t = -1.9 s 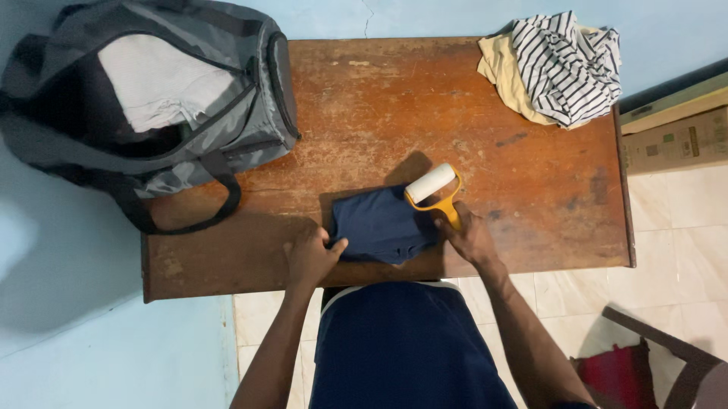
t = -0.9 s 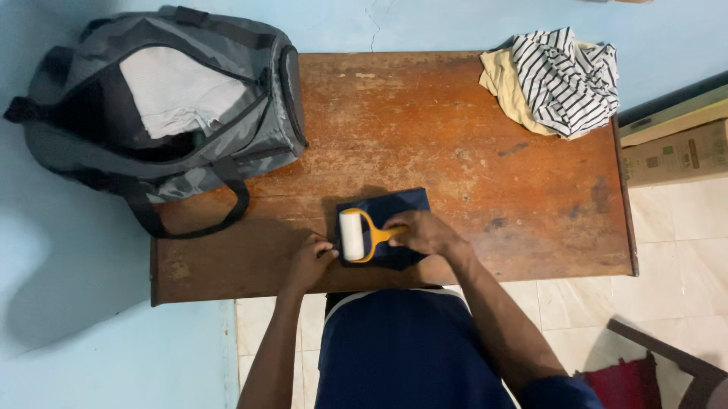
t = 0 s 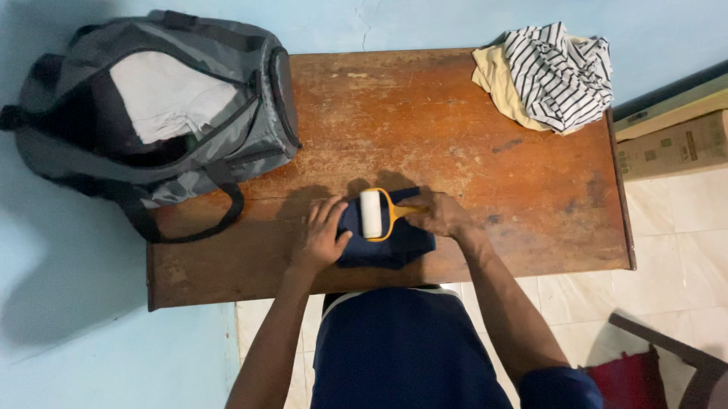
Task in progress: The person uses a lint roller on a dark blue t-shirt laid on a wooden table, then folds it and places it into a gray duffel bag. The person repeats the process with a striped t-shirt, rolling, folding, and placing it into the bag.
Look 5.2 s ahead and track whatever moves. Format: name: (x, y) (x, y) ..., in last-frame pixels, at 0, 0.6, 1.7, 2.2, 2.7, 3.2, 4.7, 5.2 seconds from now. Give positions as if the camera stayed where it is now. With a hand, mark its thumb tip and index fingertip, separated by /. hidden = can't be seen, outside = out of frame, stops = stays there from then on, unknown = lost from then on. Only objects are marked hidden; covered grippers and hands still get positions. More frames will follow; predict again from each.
yellow-handled lint roller: (381, 214) (395, 230) (446, 171) stops
folded dark blue t-shirt: (387, 233) (387, 233) (359, 221) (273, 206) (172, 121) (157, 100) (149, 73) (172, 77)
left hand: (347, 234)/(340, 203) (361, 227)/(351, 197) (334, 233)/(334, 213) (208, 188)/(193, 170) (96, 119)/(101, 116) (99, 105)/(92, 80) (165, 118)/(158, 66) (204, 117)/(210, 95)
right hand: (414, 221)/(408, 203) (429, 236)/(418, 217) (382, 215)/(378, 174) (311, 164)/(320, 154) (203, 94)/(202, 87) (180, 61)/(184, 27) (204, 89)/(202, 85) (220, 103)/(201, 90)

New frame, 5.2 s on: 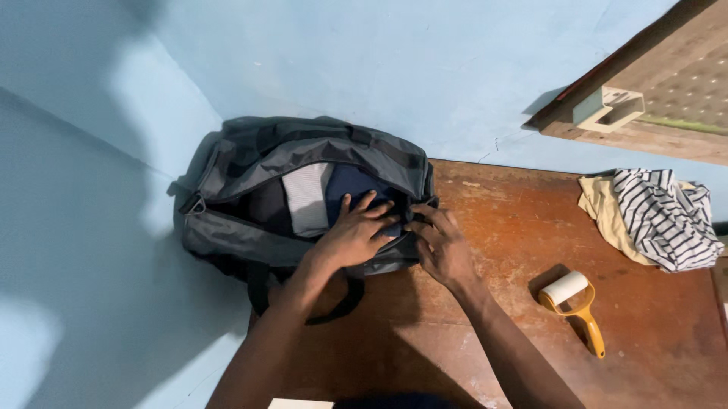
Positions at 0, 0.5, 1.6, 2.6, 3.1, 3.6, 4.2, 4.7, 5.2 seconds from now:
folded dark blue t-shirt: (362, 195) (368, 206) (375, 222) stops
black-and-white striped t-shirt: (667, 219) (667, 219) (667, 219) (699, 232) (645, 309) (609, 333) (541, 343) (531, 362) (538, 385)
left hand: (388, 239)/(394, 217) (388, 218)/(374, 183) (469, 255)/(457, 222) (645, 298)/(635, 273) (665, 280)/(674, 281) (693, 325)/(652, 289) (533, 360)/(530, 319) (450, 408)/(444, 393) (413, 388)/(411, 382)
right hand: (423, 239)/(410, 225) (415, 259)/(402, 238) (584, 344)/(586, 319) outside/(727, 282) (699, 317)/(699, 302) (692, 315)/(669, 308) outside/(649, 384) outside outside

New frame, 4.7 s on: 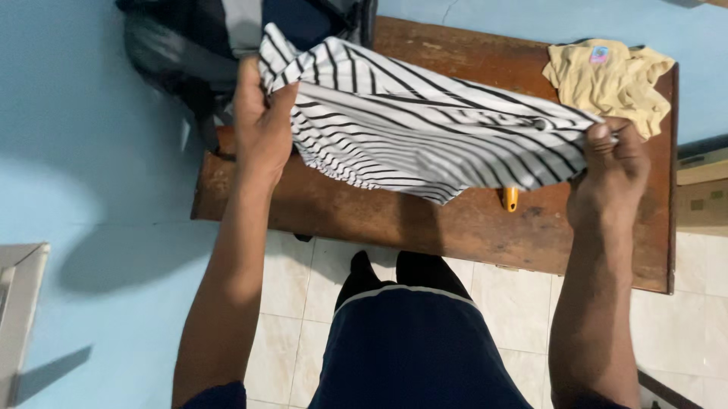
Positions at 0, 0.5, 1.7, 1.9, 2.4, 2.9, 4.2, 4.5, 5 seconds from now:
yellow-handled lint roller: (511, 198) hidden (467, 164) (471, 163) (529, 167) (530, 156) (553, 158) stops
black-and-white striped t-shirt: (421, 131) (430, 178) (390, 159) (389, 161) (390, 159) (400, 152) (435, 154) (440, 148) (442, 142)
left hand: (292, 77)/(288, 62) (288, 108)/(291, 111) (323, 186)/(319, 185) (287, 161)/(293, 164) (312, 169)/(296, 157) (351, 159)/(343, 144) (334, 127)/(336, 123) (343, 124)/(339, 119) (324, 96)/(324, 97)
right hand: (602, 121)/(589, 133) (597, 132)/(583, 130) (444, 206)/(455, 202) (469, 204)/(462, 205) (510, 187)/(505, 180) (506, 184)/(505, 198) (567, 123)/(562, 121) (603, 119)/(599, 121) (628, 119)/(622, 120)

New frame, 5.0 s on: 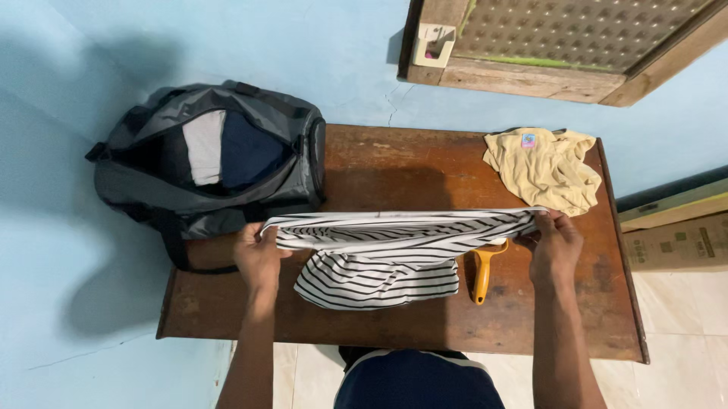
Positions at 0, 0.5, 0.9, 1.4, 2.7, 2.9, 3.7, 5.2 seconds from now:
yellow-handled lint roller: (485, 257) (485, 257) (485, 257) (485, 257) (497, 276) (524, 292) (455, 291) (329, 326)
black-and-white striped t-shirt: (387, 252) (385, 237) (437, 144) (398, 211) (401, 221) (414, 234) stops
left hand: (272, 225)/(274, 223) (268, 189)/(281, 179) (221, 150)/(226, 142) (301, 290)/(308, 283) (316, 307)/(315, 307) (320, 322)/(320, 321) (355, 299)/(346, 259) (309, 336)/(308, 315)
right hand: (543, 210)/(538, 211) (553, 181)/(540, 182) outside/(705, 201) (500, 291)/(496, 291) (492, 287)/(511, 278) (518, 306)/(530, 302) (466, 302)/(473, 283) (372, 324)/(372, 305)

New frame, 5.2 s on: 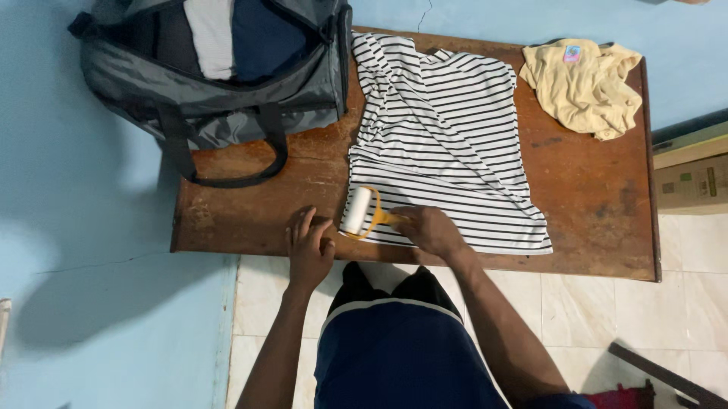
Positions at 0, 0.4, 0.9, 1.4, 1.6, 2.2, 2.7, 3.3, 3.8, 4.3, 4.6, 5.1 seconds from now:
yellow-handled lint roller: (369, 214) (373, 210) (375, 188) (427, 203) (410, 211) (441, 225) (459, 229) (518, 225) (549, 215) (498, 217) (499, 212) (498, 208)
left hand: (330, 242)/(330, 222) (337, 229)/(330, 225) (341, 230)/(333, 230) (349, 229)/(347, 206) (370, 228)/(362, 196) (370, 228)/(358, 195) (426, 234)/(413, 196) (459, 241)/(439, 199) (458, 247)/(432, 203) (419, 205)/(406, 174) (398, 181)/(383, 152) (414, 193)/(400, 156)
right hand: (398, 230)/(397, 213) (412, 228)/(407, 211) (409, 204)/(405, 188) (469, 207)/(463, 198) (446, 211)/(447, 207) (478, 220)/(480, 218) (491, 229)/(500, 223) (553, 224)/(562, 219) (579, 216)/(589, 214) (525, 208)/(529, 209) (517, 173)/(517, 148) (535, 207)/(530, 194)

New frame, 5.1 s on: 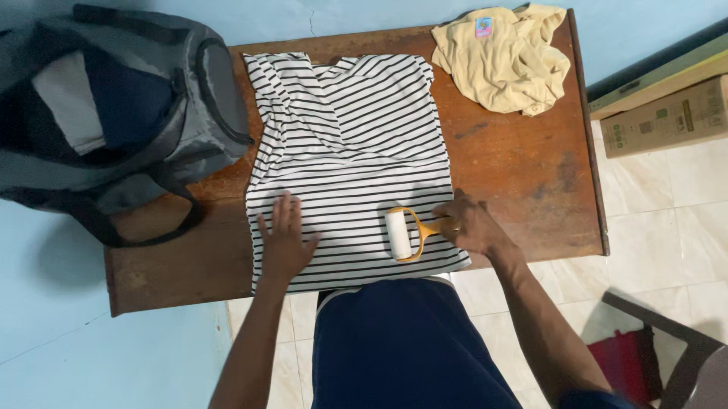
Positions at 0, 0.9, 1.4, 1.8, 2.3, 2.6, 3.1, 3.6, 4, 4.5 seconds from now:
yellow-handled lint roller: (408, 233) (397, 207) (392, 202) (411, 197) (340, 203) (286, 209) (361, 197) (341, 197) (282, 216) (352, 194)
left hand: (319, 234)/(295, 199) (363, 264)/(341, 216) (358, 267)/(335, 219) (307, 230)/(289, 199) (270, 226)/(249, 193) (243, 240)/(223, 209) (239, 246)/(220, 210) (236, 247)/(218, 212) stops
right hand: (444, 228)/(439, 213) (435, 210)/(423, 195) (427, 208)/(413, 192) (442, 201)/(435, 187) (368, 208)/(357, 194) (311, 214)/(305, 199) (391, 202)/(386, 187) (374, 199)/(364, 185) (314, 213)/(308, 204) (387, 191)/(377, 180)

